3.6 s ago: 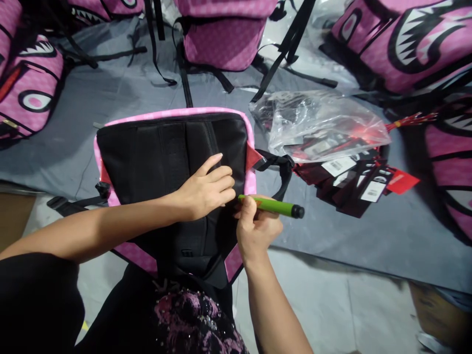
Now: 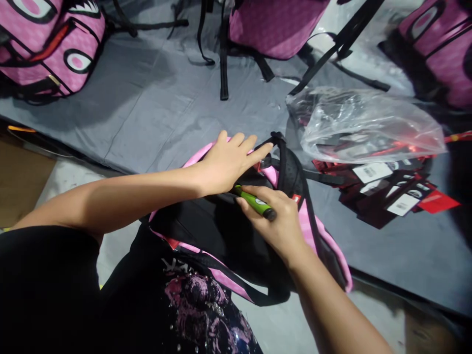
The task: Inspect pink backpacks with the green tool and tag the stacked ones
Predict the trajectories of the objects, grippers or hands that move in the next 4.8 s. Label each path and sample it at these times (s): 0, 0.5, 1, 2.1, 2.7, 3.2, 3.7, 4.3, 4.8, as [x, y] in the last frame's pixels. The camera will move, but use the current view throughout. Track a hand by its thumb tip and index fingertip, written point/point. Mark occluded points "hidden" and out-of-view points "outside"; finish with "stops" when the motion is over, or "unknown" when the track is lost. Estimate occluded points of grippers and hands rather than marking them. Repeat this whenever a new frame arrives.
pink and black backpack: [242, 224] [240, 223] [236, 220] [236, 218] [236, 217] [236, 218] [240, 219] [248, 227] [259, 242]
left hand: [237, 171]/[272, 144] [237, 168]/[267, 145] [237, 166]/[264, 147] [236, 166]/[265, 147] [237, 166]/[263, 147] [235, 165]/[263, 146] [237, 164]/[263, 147] [226, 175]/[260, 146] [209, 176]/[256, 139]

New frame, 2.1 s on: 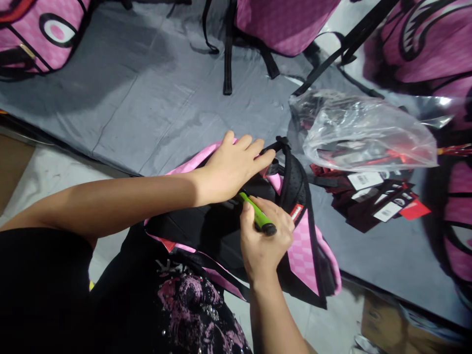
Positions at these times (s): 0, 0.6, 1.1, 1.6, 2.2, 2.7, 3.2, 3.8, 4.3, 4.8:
pink and black backpack: [237, 224] [238, 223] [237, 224] [242, 225] [250, 234] [259, 248] [263, 247] [264, 239] [260, 236] [260, 235]
green pen-shaped tool: [257, 213] [257, 212] [255, 208] [255, 211] [257, 211] [256, 212] [259, 216] [232, 203] [225, 195] [223, 190]
left hand: [240, 169]/[272, 150] [241, 169]/[271, 150] [240, 167]/[270, 149] [242, 167]/[271, 150] [229, 178]/[268, 149] [210, 177]/[264, 141] [205, 171]/[263, 145] [204, 169]/[240, 133] [203, 168]/[239, 136] [203, 168]/[237, 137]
right hand: [246, 201]/[247, 197] [248, 206]/[250, 198] [244, 204]/[246, 197] [245, 204]/[247, 198] [250, 205]/[250, 200] [249, 205]/[246, 199] [251, 207]/[248, 200] [224, 200]/[225, 190] [216, 194]/[216, 182] [214, 192]/[211, 181]

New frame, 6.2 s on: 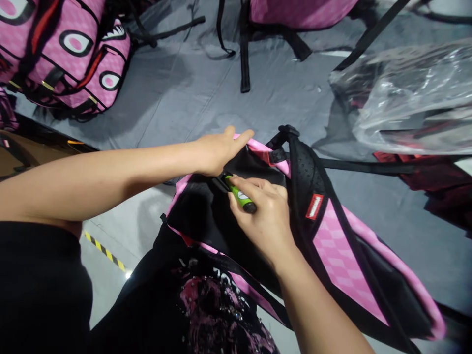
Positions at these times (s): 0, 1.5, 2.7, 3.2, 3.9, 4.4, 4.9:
pink and black backpack: [284, 239] [282, 237] [261, 232] [259, 226] [270, 207] [260, 271] [235, 253]
green pen-shaped tool: [239, 194] [240, 189] [291, 194] [455, 159] outside hidden [316, 205]
black card with pink print: hidden hidden hidden hidden hidden [413, 193] [256, 182]
left hand: [218, 169]/[250, 136] [218, 167]/[248, 136] [219, 164]/[246, 134] [220, 161]/[248, 134] [214, 163]/[245, 135] [276, 168]/[291, 126] [218, 189]/[225, 169]
right hand: [231, 191]/[228, 178] [228, 192]/[223, 180] [277, 185]/[267, 175] [448, 157]/[440, 148] [412, 120]/[395, 121] outside/[468, 152] [308, 207]/[279, 191]

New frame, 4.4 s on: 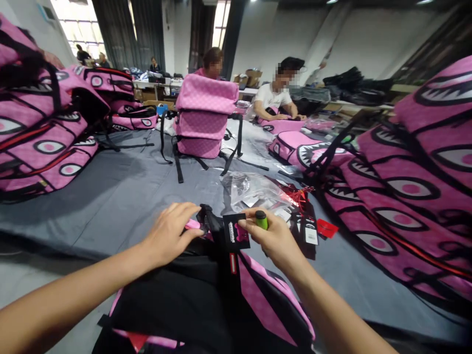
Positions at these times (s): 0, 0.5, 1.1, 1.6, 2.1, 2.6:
pink and black backpack: [203, 300] [187, 290] [180, 278] [170, 282] [175, 285] [178, 269]
green pen-shaped tool: [261, 220] [217, 244] [180, 251] [173, 258] [170, 256] [158, 261]
black card with pink print: [236, 231] [192, 236] hidden hidden hidden hidden
left hand: [199, 227]/[201, 208] [173, 244]/[175, 231] [155, 258]/[155, 235] [153, 259]/[154, 231] [153, 261]/[153, 235] [153, 261]/[153, 238]
right hand: [238, 219]/[242, 217] [216, 246]/[203, 239] [191, 255]/[181, 252] [177, 256]/[173, 257] [172, 254]/[163, 252] [162, 260]/[162, 254]

